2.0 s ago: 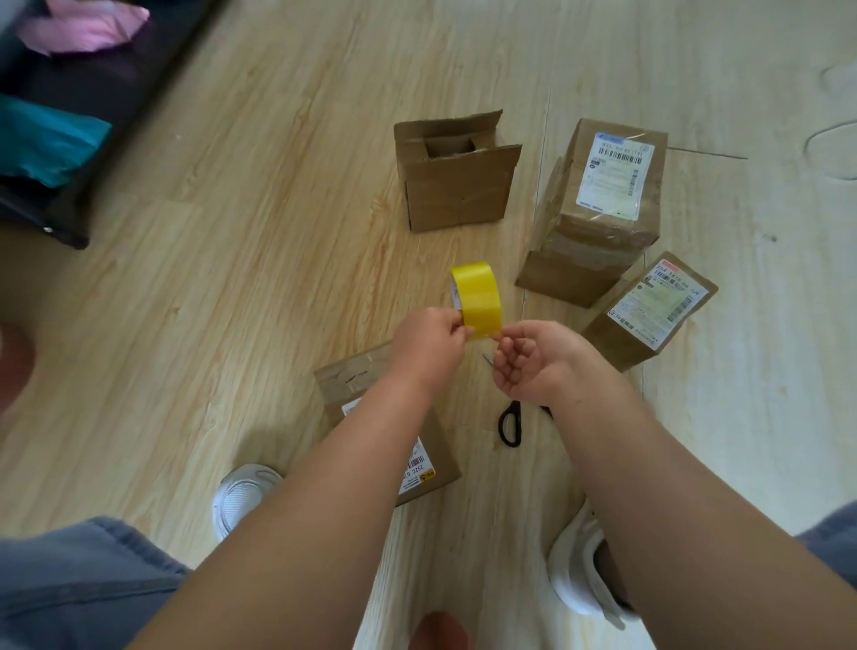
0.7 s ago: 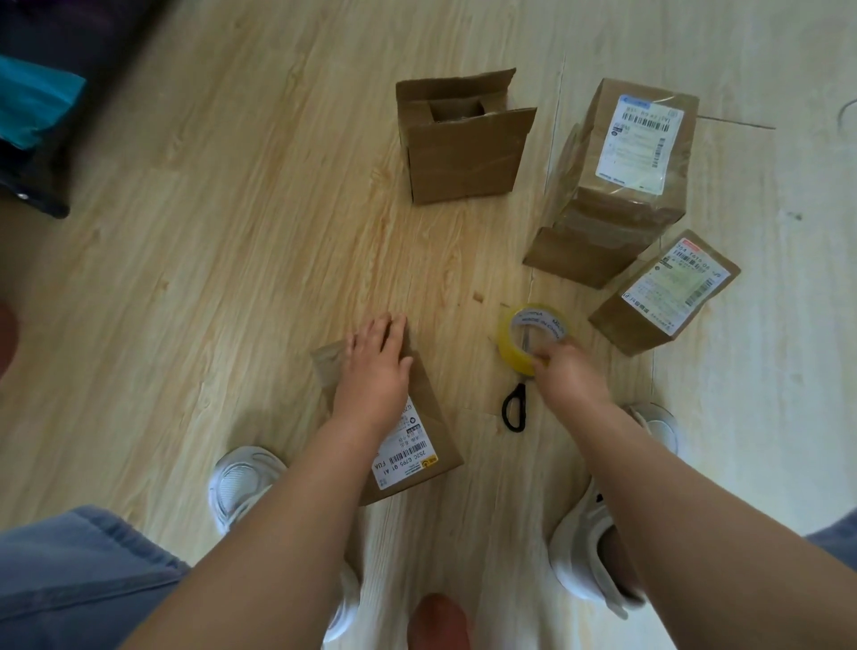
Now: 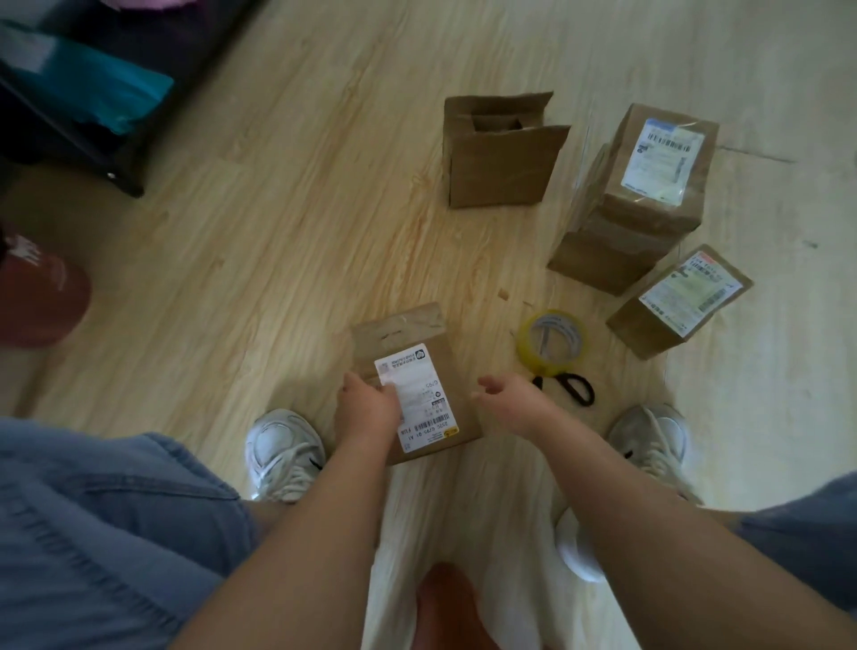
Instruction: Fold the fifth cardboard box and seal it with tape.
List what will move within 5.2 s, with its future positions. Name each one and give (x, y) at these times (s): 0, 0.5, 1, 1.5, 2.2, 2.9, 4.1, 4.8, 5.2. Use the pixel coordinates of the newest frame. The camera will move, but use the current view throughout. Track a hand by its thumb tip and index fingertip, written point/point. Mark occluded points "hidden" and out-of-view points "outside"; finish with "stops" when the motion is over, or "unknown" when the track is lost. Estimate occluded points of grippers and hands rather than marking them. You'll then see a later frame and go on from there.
yellow tape roll: (552, 342) (552, 342) (552, 342) (552, 342) (552, 342) (552, 342) (501, 304) (470, 302) (493, 283)
cardboard box with white and yellow label: (415, 385) (424, 353) (452, 339) (449, 322) (441, 322) (414, 347) (439, 360) stops
left hand: (385, 382)/(357, 375) (396, 350)/(396, 365) (385, 303)/(404, 328) (384, 388)/(407, 362) (424, 322)/(420, 326) (420, 354)/(400, 356) (482, 295)/(460, 275) (427, 264)/(425, 268) (425, 238)/(421, 249)
right hand: (469, 392)/(478, 377) (466, 352)/(470, 349) (489, 323)/(492, 304) (486, 356)/(500, 330) (452, 376)/(470, 317) (467, 362)/(456, 321) (526, 310)/(501, 301) (481, 298)/(471, 302) (462, 274)/(500, 292)

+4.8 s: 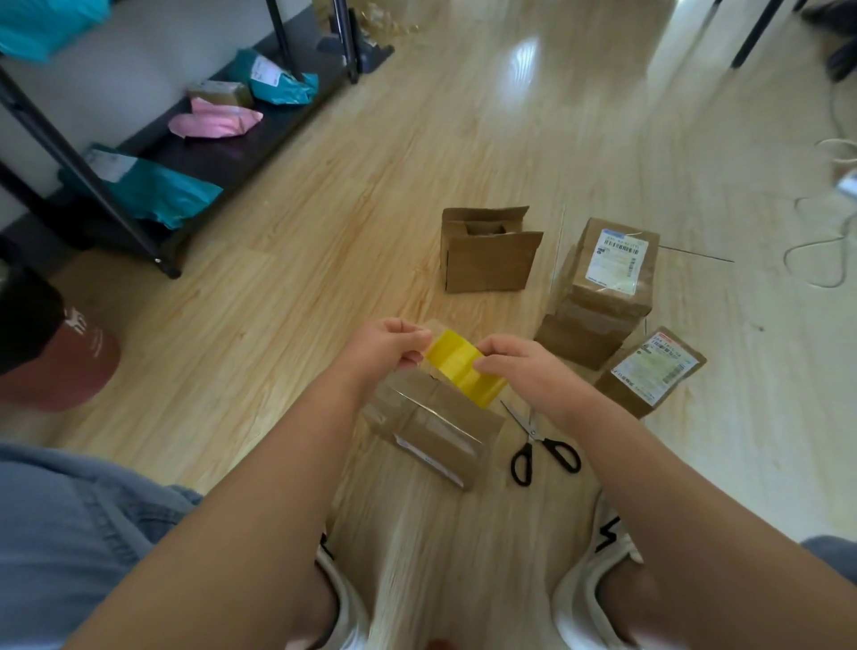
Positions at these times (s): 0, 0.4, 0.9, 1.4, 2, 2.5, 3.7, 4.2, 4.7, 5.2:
yellow tape roll: (466, 367) (484, 352) (546, 413) (537, 421) (529, 418) (529, 421) (532, 432) (507, 406) (483, 390) (488, 386)
cardboard box with white and yellow label: (433, 426) (433, 426) (433, 426) (433, 426) (433, 426) (433, 426) (425, 424) (403, 428) (394, 440) (390, 442)
left hand: (430, 338)/(429, 341) (429, 318)/(425, 326) (390, 342)/(387, 350) (394, 350)/(390, 362) (388, 351)/(368, 340) (399, 358)/(403, 352) (483, 401)/(484, 394) (450, 396)/(443, 398) (430, 392)/(426, 399) (451, 383)/(452, 389)
right hand: (474, 365)/(467, 368) (459, 345)/(490, 361) (512, 375)/(538, 401) (502, 395)/(545, 412) (506, 401)/(543, 419) (505, 403)/(538, 428) (504, 406)/(529, 430) (494, 387)/(512, 408) (471, 380)/(482, 381) (534, 451)/(556, 453)

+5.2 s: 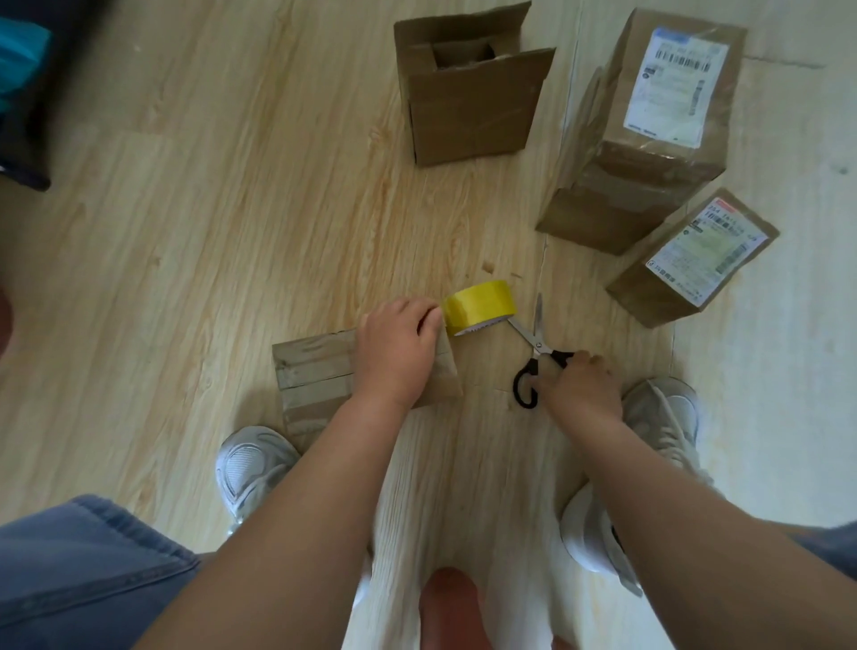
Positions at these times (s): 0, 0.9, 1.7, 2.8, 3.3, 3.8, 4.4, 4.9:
yellow tape roll: (479, 307) (479, 307) (479, 307) (479, 307) (479, 307) (479, 307) (472, 305) (499, 300)
black-handled scissors: (540, 348) (548, 353) (473, 365) (516, 340) (559, 341) (555, 348) (531, 371) (531, 371)
left hand: (430, 307)/(434, 311) (424, 323)/(419, 308) (423, 320)/(421, 301) (420, 325)/(434, 302) (442, 310)/(457, 315) (449, 317)/(450, 328) (441, 321)/(439, 324) (442, 308)/(436, 300)
right hand: (541, 370)/(567, 367) (516, 372)/(519, 377) (453, 349)/(462, 389) (502, 339)/(517, 379) (534, 348)/(564, 383) (554, 366)/(576, 372) (491, 307)/(475, 269) (506, 319)/(523, 281)

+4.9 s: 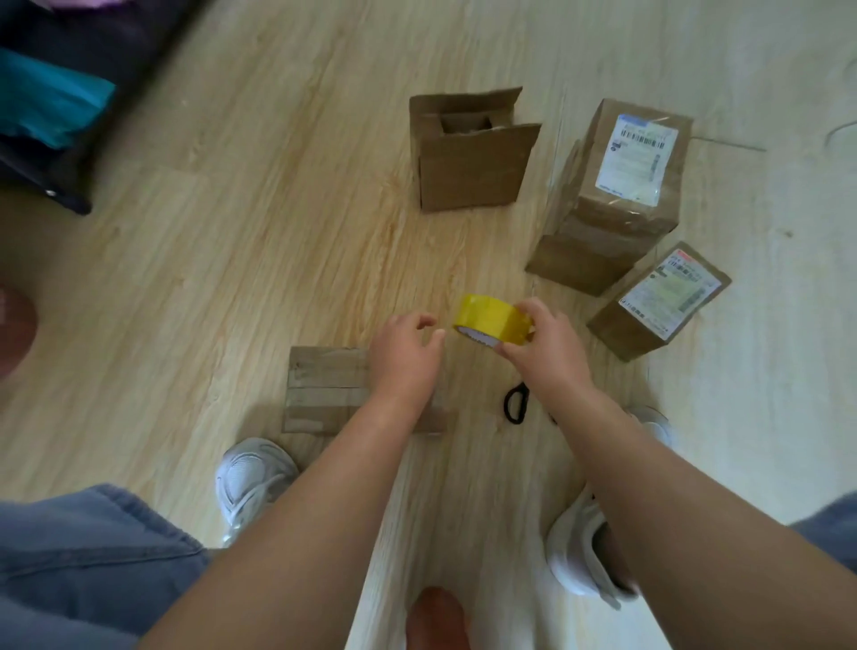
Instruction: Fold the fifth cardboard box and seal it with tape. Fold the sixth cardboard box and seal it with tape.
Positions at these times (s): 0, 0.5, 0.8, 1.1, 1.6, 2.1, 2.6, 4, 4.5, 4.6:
yellow tape roll: (491, 322) (500, 340) (507, 352) (504, 374) (551, 357) (551, 372) stops
cardboard box with white and yellow label: (364, 390) (364, 390) (364, 390) (364, 390) (364, 390) (372, 391) (398, 358) (528, 232) (681, 106) (677, 110)
left hand: (441, 327)/(436, 321) (459, 323)/(459, 330) (478, 328)/(483, 335) (463, 316)/(465, 322) (418, 320)/(424, 290) (309, 350)/(288, 357) (325, 337)/(302, 348) (448, 253)/(428, 213) (622, 95)/(597, 88) (622, 89)/(597, 85)
right hand: (498, 341)/(513, 307) (492, 369)/(513, 340) (481, 368)/(505, 347) (501, 368)/(512, 374) (543, 375)/(543, 377) (492, 351)/(502, 366) (467, 348)/(485, 356) (628, 218)/(629, 215) (779, 103)/(802, 99) (774, 103)/(799, 99)

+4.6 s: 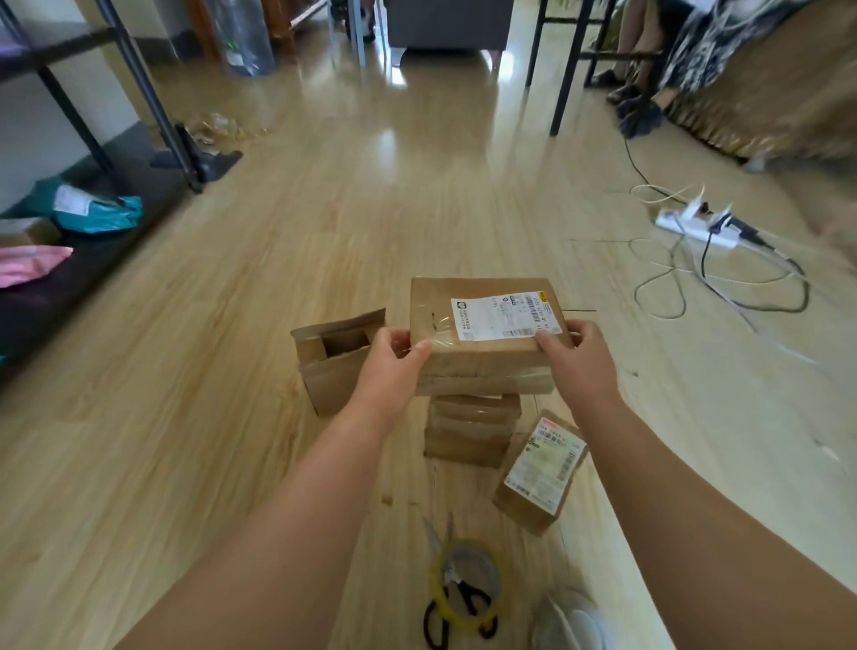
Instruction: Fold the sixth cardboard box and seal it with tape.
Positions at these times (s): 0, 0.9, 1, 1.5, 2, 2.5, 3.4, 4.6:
small plain cardboard box with flaps: (341, 363) (342, 356) (346, 356) (340, 383) (288, 528) (280, 601) (266, 578) (308, 612)
left hand: (430, 337)/(416, 332) (279, 339)/(281, 315) (290, 336)/(288, 311) (281, 380)/(284, 379) (241, 540)/(229, 522) (281, 598)/(233, 603) (209, 647)/(233, 621) (241, 607)/(282, 605)
right hand: (542, 328)/(561, 319) (354, 341)/(384, 355) (351, 338)/(376, 362) (359, 387)/(369, 383) (315, 514)/(315, 503) (294, 632)/(327, 581) (292, 628)/(319, 557) (342, 629)/(322, 613)

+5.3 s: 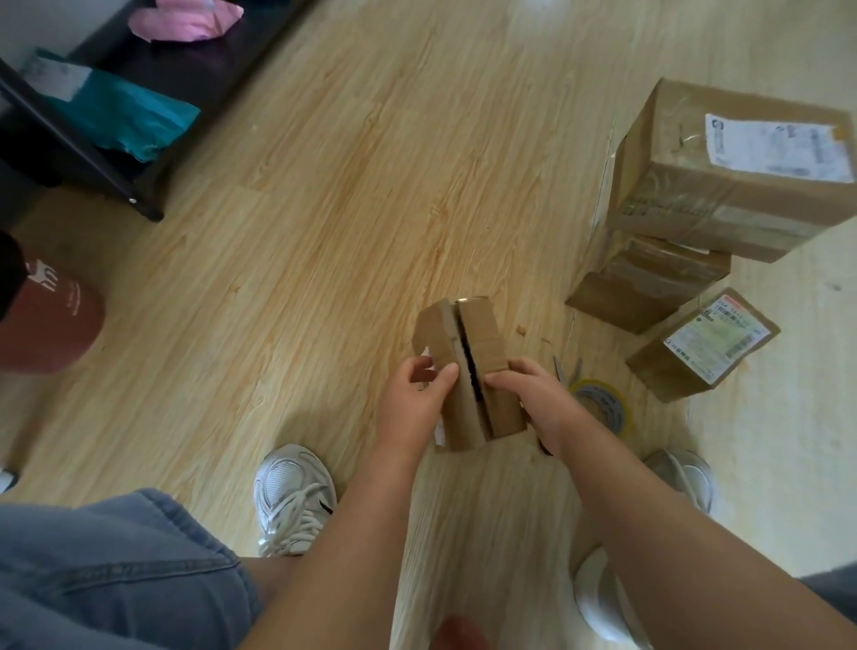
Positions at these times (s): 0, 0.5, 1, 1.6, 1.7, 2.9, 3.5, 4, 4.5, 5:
yellow tape roll: (597, 409) (597, 409) (592, 417) (566, 352) (550, 356) (465, 369) (462, 364) (458, 360) (463, 361) (471, 370)
small plain cardboard box with flaps: (469, 374) (437, 378) (440, 371) (451, 380) stops
left hand: (460, 359)/(442, 358) (431, 381)/(417, 389) (433, 376)/(414, 385) (494, 334)/(479, 313) (511, 328)/(482, 307) (363, 311)/(359, 318) (382, 330)/(378, 331) (395, 338)/(387, 346) (393, 322)/(397, 319) (409, 326)/(409, 321)
right hand: (485, 375)/(484, 370) (500, 357)/(493, 338) (598, 448)/(582, 434) (594, 371)/(571, 370) (579, 376)/(564, 383) (440, 344)/(479, 368) (436, 342)/(467, 368) (436, 338)/(465, 363) (441, 336)/(467, 353) (438, 345)/(467, 379)

